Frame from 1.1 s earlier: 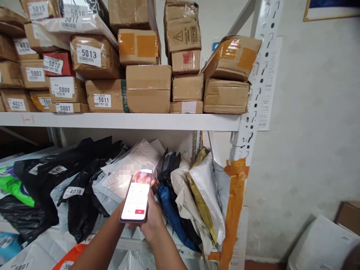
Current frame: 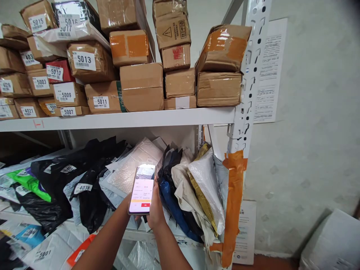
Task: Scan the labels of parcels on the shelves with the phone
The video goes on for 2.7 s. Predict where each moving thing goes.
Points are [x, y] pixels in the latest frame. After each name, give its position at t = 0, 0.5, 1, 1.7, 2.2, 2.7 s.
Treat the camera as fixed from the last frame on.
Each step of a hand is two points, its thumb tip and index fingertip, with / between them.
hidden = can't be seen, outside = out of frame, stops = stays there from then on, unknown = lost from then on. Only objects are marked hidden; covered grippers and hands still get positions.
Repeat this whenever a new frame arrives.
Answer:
smartphone: [143, 189] [144, 194] [157, 234] [162, 248] [149, 219] hidden
flat black mailer bag: [164, 159] [164, 159] [149, 172] [138, 193] [127, 180] [128, 186]
right hand: [158, 184]/[151, 177] [142, 213]/[151, 182] [163, 267]/[157, 212] outside/[163, 230] [154, 224]/[152, 201] unknown

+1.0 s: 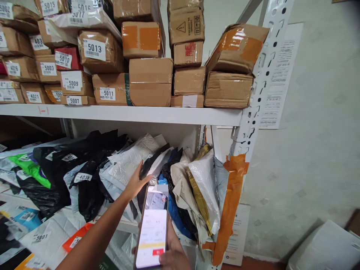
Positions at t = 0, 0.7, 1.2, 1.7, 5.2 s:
smartphone: [153, 227] [157, 241] [146, 212] hidden hidden
flat black mailer bag: [150, 167] [137, 186] [128, 173] [128, 179] [135, 190]
white mailer with red logo: [160, 162] [160, 162] [160, 162] [160, 162] [155, 182]
left hand: [149, 171]/[143, 159] [134, 166]/[130, 168] [148, 167]/[143, 167] [141, 168]/[141, 166] [156, 167]/[151, 165]
right hand: [158, 259]/[154, 207] outside/[158, 224] [151, 218]/[150, 196] unknown

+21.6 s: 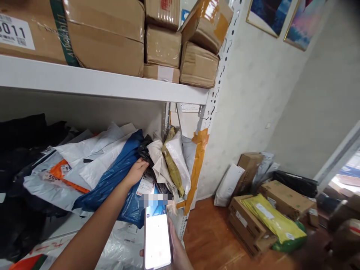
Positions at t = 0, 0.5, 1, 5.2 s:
smartphone: [157, 234] [144, 206] [145, 208] [147, 204]
crumpled black plastic parcel: [145, 150] [146, 148] [145, 148] [120, 164]
left hand: [150, 161]/[150, 169] [149, 159]/[151, 164] [148, 159]/[151, 164] [150, 171]/[153, 154]
right hand: [171, 220]/[152, 219] [163, 199]/[145, 192] [163, 200]/[145, 194] [155, 196]/[147, 196]

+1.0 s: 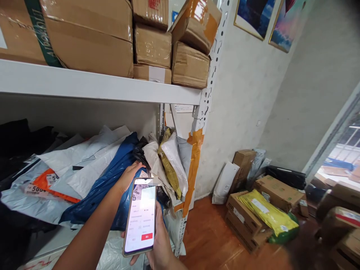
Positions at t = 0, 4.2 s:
crumpled black plastic parcel: [139, 152] [114, 170]
left hand: [143, 163]/[146, 168] [145, 175]/[148, 157]
right hand: [160, 206]/[141, 200] [151, 202]/[143, 202]

